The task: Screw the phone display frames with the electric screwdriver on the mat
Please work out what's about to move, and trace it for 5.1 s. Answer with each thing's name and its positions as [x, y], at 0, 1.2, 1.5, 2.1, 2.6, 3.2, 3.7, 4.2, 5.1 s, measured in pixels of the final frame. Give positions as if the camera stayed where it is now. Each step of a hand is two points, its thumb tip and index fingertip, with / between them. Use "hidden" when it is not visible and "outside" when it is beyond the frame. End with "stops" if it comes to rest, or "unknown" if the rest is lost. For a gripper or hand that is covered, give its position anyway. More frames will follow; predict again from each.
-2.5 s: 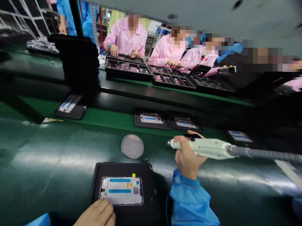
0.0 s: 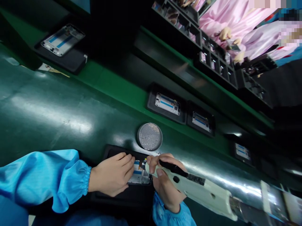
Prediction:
white electric screwdriver: [191, 186] [194, 186] outside outside outside outside outside outside hidden
black tray: [125, 176] [125, 176] [125, 176] [125, 176] [125, 176] [125, 176] [125, 176] [125, 176] [113, 169]
phone display frame with blue strips: [132, 171] [132, 173] [136, 180] [152, 217] [155, 221] [152, 219] [150, 215] [146, 209] [119, 170]
left hand: [130, 185]/[134, 165] [132, 181]/[133, 165] [129, 184]/[139, 179] [131, 204]/[142, 198] [134, 218]/[144, 207] [133, 211]/[144, 206] [133, 208]/[146, 202] [127, 199]/[147, 197] [105, 145]/[106, 143]
right hand: [157, 167]/[163, 161] [164, 167]/[170, 161] [248, 189]/[264, 185] outside outside outside outside [286, 210]/outside unknown

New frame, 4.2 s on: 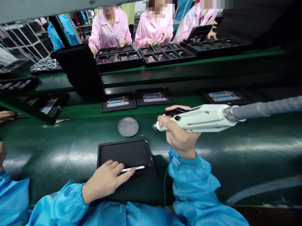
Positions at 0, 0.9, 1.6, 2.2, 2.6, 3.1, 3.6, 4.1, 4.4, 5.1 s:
white electric screwdriver: [196, 119] hidden [187, 112] [182, 102] [176, 111] [135, 114] [135, 115] [138, 117] [137, 135] [133, 136]
black tray: [126, 160] [113, 164] [79, 104] [71, 105] stops
phone display frame with blue strips: [126, 169] [114, 160] [79, 99] [74, 103] stops
black tray: [118, 102] [118, 102] [118, 102] [105, 115] [122, 168] [124, 164] stops
phone display frame with blue strips: [118, 102] [118, 102] [118, 102] [104, 114] [120, 168] [125, 158] [125, 158] [126, 158] stops
left hand: [118, 173]/[133, 168] [99, 146]/[101, 147] [86, 106]/[84, 102] [98, 133]/[100, 132] [119, 185]/[119, 184] [128, 171]/[127, 153] stops

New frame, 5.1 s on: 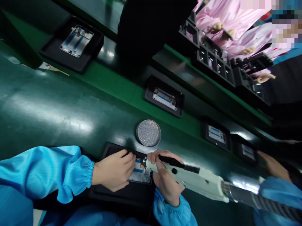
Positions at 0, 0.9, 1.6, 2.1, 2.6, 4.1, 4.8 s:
white electric screwdriver: [188, 176] hidden hidden hidden hidden [188, 136] [210, 181]
phone display frame with blue strips: [133, 169] [138, 168] [140, 169] [139, 167] [138, 171] [135, 169] [135, 169]
left hand: [131, 182]/[134, 163] [132, 182]/[139, 170] [132, 187]/[140, 173] [134, 179]/[139, 172] [153, 161]/[150, 162] [135, 181]/[135, 166] [133, 180]/[134, 163]

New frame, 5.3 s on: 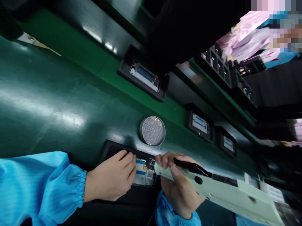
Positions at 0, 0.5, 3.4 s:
phone display frame with blue strips: [136, 171] [135, 171] outside
left hand: [133, 184]/[136, 164] [133, 184]/[136, 164] [138, 207]/[151, 201]

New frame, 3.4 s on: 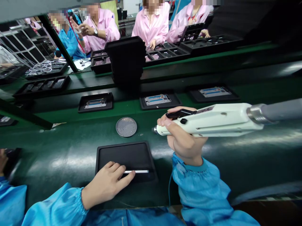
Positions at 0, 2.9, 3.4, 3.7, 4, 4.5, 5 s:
white electric screwdriver: hidden hidden hidden hidden [181, 119] [144, 111] [139, 111]
phone display frame with blue strips: [129, 172] [84, 102] stops
black tray: [96, 103] [61, 112] [66, 111] [101, 163] [116, 167] [128, 161] [129, 161]
phone display frame with blue strips: [95, 104] [61, 112] [64, 112] [97, 168] [116, 167] [122, 161] [123, 157]
left hand: [123, 176]/[133, 171] [84, 108]/[80, 106] [85, 121]/[87, 119] [122, 179]/[128, 171] [132, 185]/[138, 169] [123, 167]/[123, 148] [129, 174]/[132, 160]

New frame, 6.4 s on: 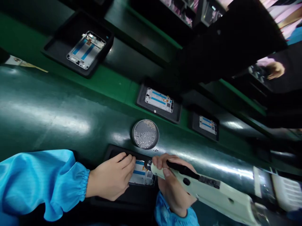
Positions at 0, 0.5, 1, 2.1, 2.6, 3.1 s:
white electric screwdriver: [204, 190] [198, 191] [193, 186] outside outside hidden
phone display frame with blue strips: [135, 172] [136, 172] [135, 172] [152, 205] [149, 202] [145, 195]
left hand: [132, 184]/[136, 165] [132, 185]/[136, 165] [131, 183]/[135, 164] [138, 208]/[152, 204] [135, 204]/[151, 200] [131, 199]/[149, 194]
right hand: [165, 167]/[171, 161] [160, 168]/[164, 165] [159, 164]/[163, 161] [296, 209]/outside [285, 201]/outside unknown

